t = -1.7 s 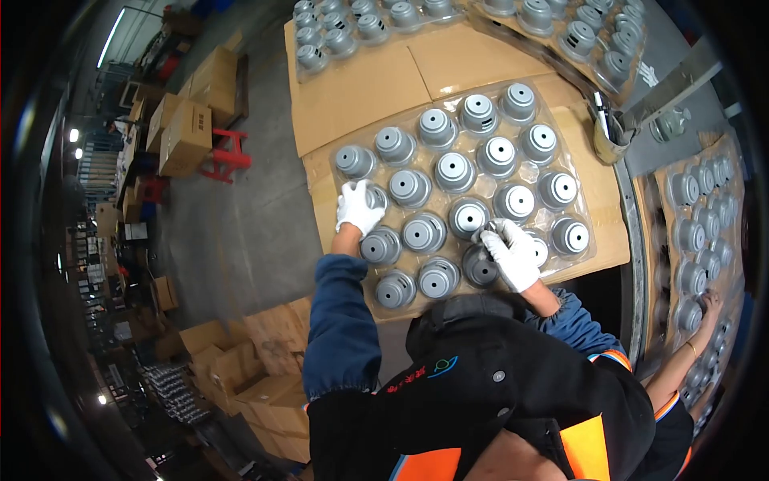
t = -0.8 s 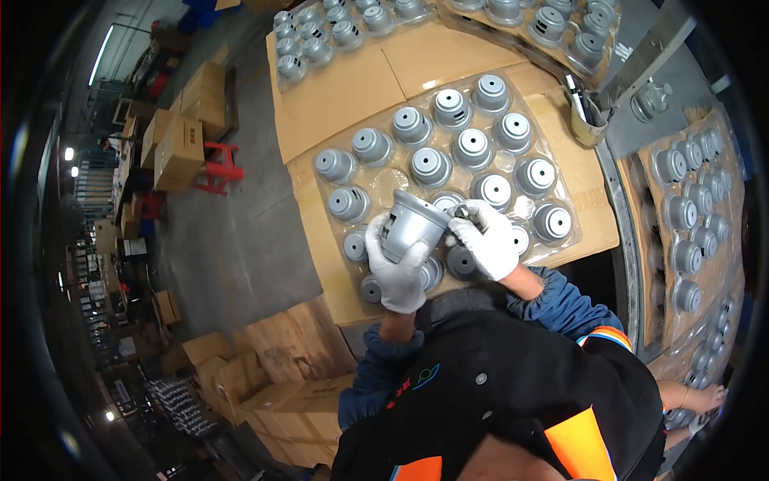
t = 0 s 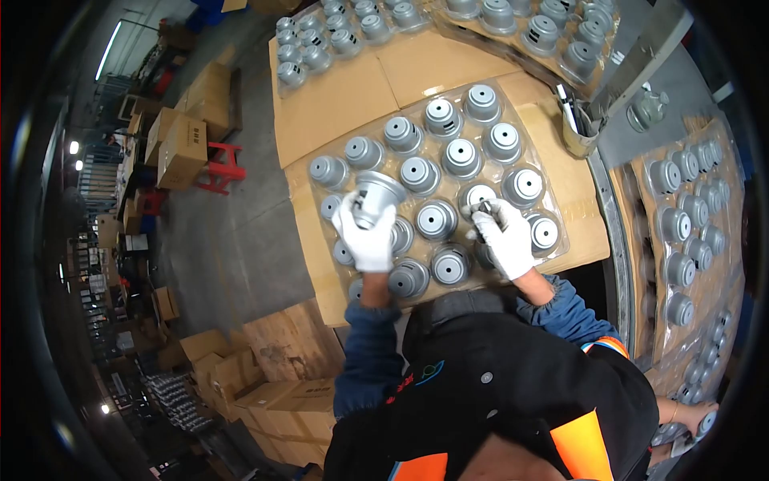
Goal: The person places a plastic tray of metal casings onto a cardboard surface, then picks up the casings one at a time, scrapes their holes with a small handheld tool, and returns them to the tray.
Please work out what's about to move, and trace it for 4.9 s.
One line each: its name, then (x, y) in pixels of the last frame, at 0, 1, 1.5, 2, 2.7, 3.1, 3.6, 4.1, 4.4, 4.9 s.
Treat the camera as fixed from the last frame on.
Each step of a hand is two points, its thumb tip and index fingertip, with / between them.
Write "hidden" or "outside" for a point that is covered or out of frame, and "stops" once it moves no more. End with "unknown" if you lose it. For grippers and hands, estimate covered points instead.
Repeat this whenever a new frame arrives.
gray metal casing: (375, 198) (379, 189) (389, 220) (414, 226) (422, 228) (431, 233) (475, 232) (405, 206) (380, 192) (376, 193)
small handheld scraping tool: (483, 208) (491, 201) (471, 217) (462, 222) (468, 225) (481, 229) (557, 207) (551, 184) (538, 187) (520, 182)
left hand: (390, 210)/(357, 193) (391, 194)/(377, 170) (398, 237)/(373, 206) (428, 245)/(397, 217) (438, 250)/(412, 224) (451, 256)/(428, 236) (483, 252)/(459, 222) (420, 219)/(395, 203) (390, 202)/(377, 182) (431, 184)/(415, 155)
right hand: (476, 215)/(470, 211) (489, 209)/(481, 199) (458, 222)/(458, 208) (485, 239)/(468, 214) (496, 242)/(476, 221) (489, 240)/(497, 243) (559, 204)/(548, 220) (550, 183)/(554, 185) (530, 187)/(535, 185) (518, 186)/(517, 180)

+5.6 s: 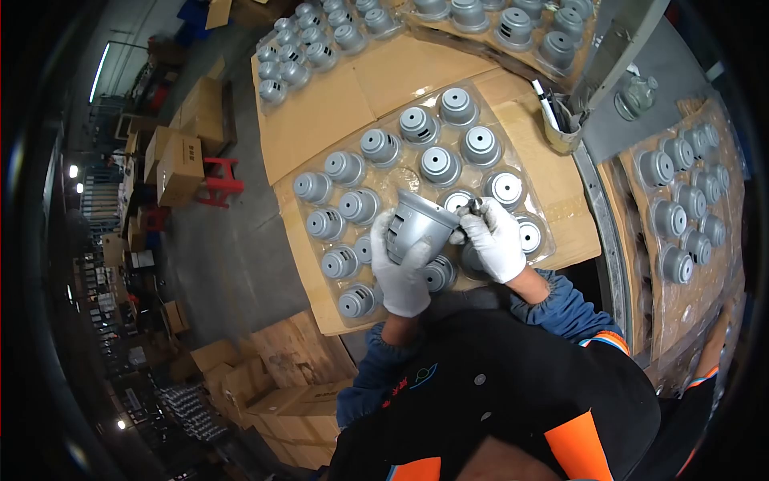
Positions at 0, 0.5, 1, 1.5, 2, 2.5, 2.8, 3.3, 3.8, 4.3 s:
gray metal casing: (419, 227) (386, 193) (399, 181) stops
gray metal casing: (439, 165) (439, 165) (439, 165) (443, 172) (456, 192) (466, 194) (438, 155) stops
gray metal casing: (481, 146) (481, 146) (481, 146) (481, 146) (481, 146) (481, 146) (481, 146) (485, 142) (480, 162) (487, 172)
small handheld scraping tool: (473, 208) (489, 196) (499, 195) (500, 177) (504, 181) (511, 182) (531, 175) (521, 170) (523, 159) (531, 164)
left hand: (422, 244)/(392, 212) (403, 202)/(363, 187) (420, 184)/(409, 143) (454, 188)/(425, 155) (464, 217)/(463, 182) (475, 217)/(465, 180) (443, 175)/(436, 141) (494, 160)/(481, 130) (489, 185)/(463, 153) (500, 194)/(471, 165)
right hand: (461, 217)/(459, 214) (486, 201)/(479, 197) (486, 198)/(483, 199) (491, 182)/(491, 176) (492, 190)/(488, 186) (498, 193)/(496, 186) (522, 179)/(518, 174) (512, 175)/(511, 170) (512, 165)/(511, 160) (518, 171)/(519, 165)

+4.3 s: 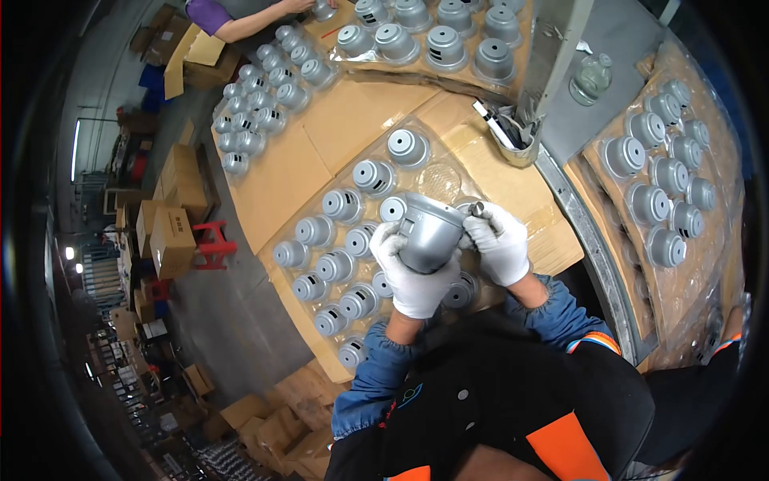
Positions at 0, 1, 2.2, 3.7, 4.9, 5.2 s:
gray metal casing: (429, 233) (439, 239) (442, 242) (450, 247) (448, 245) (457, 239)
small handheld scraping tool: (476, 210) (483, 224) (495, 232) (492, 238) (497, 237) (525, 191)
left hand: (449, 249)/(407, 237) (458, 260)/(422, 246) (457, 261)/(445, 259) (469, 270)/(432, 257) (468, 267)/(447, 263) (469, 256)/(438, 244)
right hand: (463, 222)/(464, 214) (512, 242)/(493, 216) (494, 225)/(495, 243) (520, 255)/(503, 230) (499, 232)/(508, 253) (514, 214)/(515, 214)

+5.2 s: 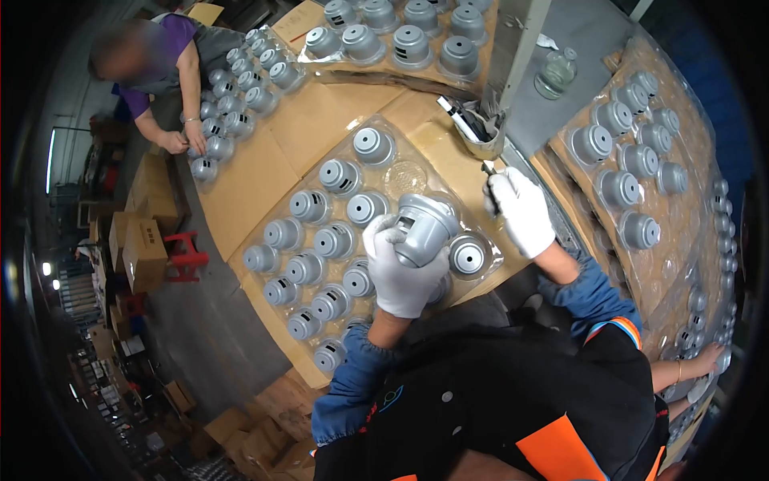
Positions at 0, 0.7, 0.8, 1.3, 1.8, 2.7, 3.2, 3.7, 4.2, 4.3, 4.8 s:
gray metal casing: (424, 230) (402, 179) stops
gray metal casing: (373, 146) (373, 146) (373, 146) (373, 139) (377, 184) (391, 215) (349, 159) (372, 146) stops
gray metal casing: (339, 177) (339, 177) (339, 177) (339, 177) (339, 177) (339, 177) (339, 177) (339, 177) (332, 174) (337, 182) (368, 226)
small handheld scraping tool: (490, 178) (465, 186) (461, 187) (453, 169) (417, 160) (439, 182) (450, 156) (454, 172) (430, 165) (415, 166) (407, 186)
left hand: (438, 245)/(405, 234) (413, 189)/(408, 160) (424, 186)/(419, 159) (385, 146)/(368, 127) (392, 202)/(364, 175) (422, 230)/(378, 210) (368, 173)/(329, 151) (381, 142)/(368, 113) (338, 180)/(312, 168) (333, 181)/(317, 172) (367, 231)/(366, 214)
right hand: (481, 201)/(481, 201) (465, 192)/(470, 190) (461, 194)/(467, 192) (452, 174)/(454, 179) (408, 170)/(406, 164) (428, 194)/(428, 185) (443, 164)/(438, 162) (448, 178)/(445, 179) (423, 173)/(420, 173) (409, 174)/(407, 174) (401, 197)/(402, 191)

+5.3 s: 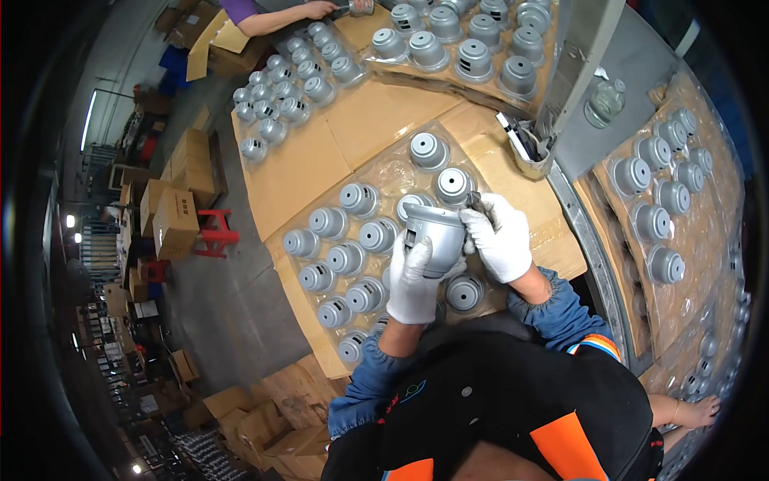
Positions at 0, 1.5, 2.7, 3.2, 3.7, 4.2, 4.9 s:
gray metal casing: (433, 238) (390, 174) stops
gray metal casing: (358, 198) (379, 224) (350, 195) (357, 199) stops
gray metal casing: (327, 221) (327, 221) (327, 221) (326, 220) (364, 245) (392, 254) (402, 252)
small handheld scraping tool: (475, 201) (423, 205) (465, 208) (450, 206) (392, 224) (427, 214) (437, 214)
left hand: (423, 242)/(435, 218) (364, 225)/(363, 213) (362, 205)/(343, 183) (336, 228)/(325, 210) (331, 243)/(352, 229) (364, 247)/(393, 230) (369, 242)/(410, 232)
right hand: (465, 212)/(465, 203) (422, 214)/(419, 204) (460, 215)/(457, 212) (443, 213)/(442, 213) (387, 233)/(385, 229) (419, 226)/(419, 218) (429, 223)/(427, 215)

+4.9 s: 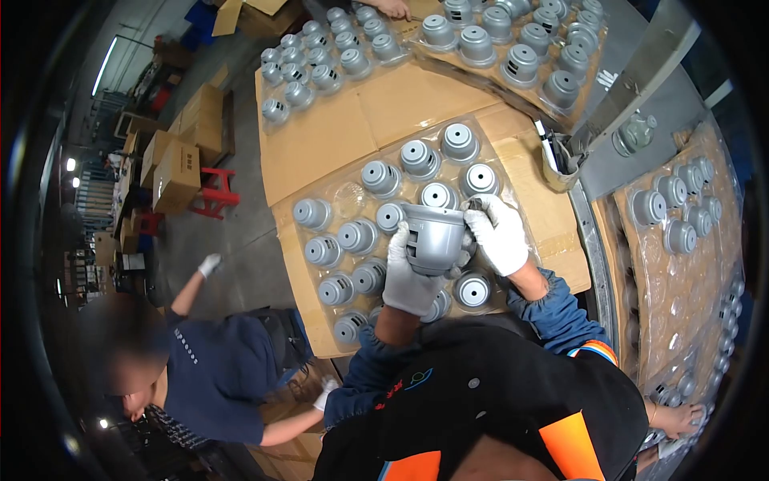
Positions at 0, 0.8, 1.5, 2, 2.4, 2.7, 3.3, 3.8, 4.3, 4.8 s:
gray metal casing: (433, 238) (335, 195) (341, 198) stops
gray metal casing: (311, 213) (311, 213) (307, 213) (376, 269) (418, 269) (432, 273) (433, 271) (442, 279) (433, 272) (433, 270)
small handheld scraping tool: (475, 206) (480, 210) (468, 227) (433, 246) (467, 251) (483, 245) (489, 235) (485, 245) (480, 253) (475, 262)
left hand: (402, 222)/(446, 219) (349, 203)/(335, 183) (315, 210)/(296, 200) (344, 273)/(368, 253) (436, 287)/(398, 264) (432, 282)/(408, 252) (453, 286)/(409, 238) (452, 286)/(440, 253) (451, 285)/(404, 239) (462, 285)/(404, 241)
right hand: (466, 213)/(464, 205) (473, 215)/(470, 218) (456, 235)/(457, 231) (426, 256)/(420, 246) (462, 260)/(459, 252) (472, 255)/(469, 247) (481, 243)/(475, 237) (475, 255)/(474, 244) (494, 260)/(486, 237) (487, 277)/(484, 263)

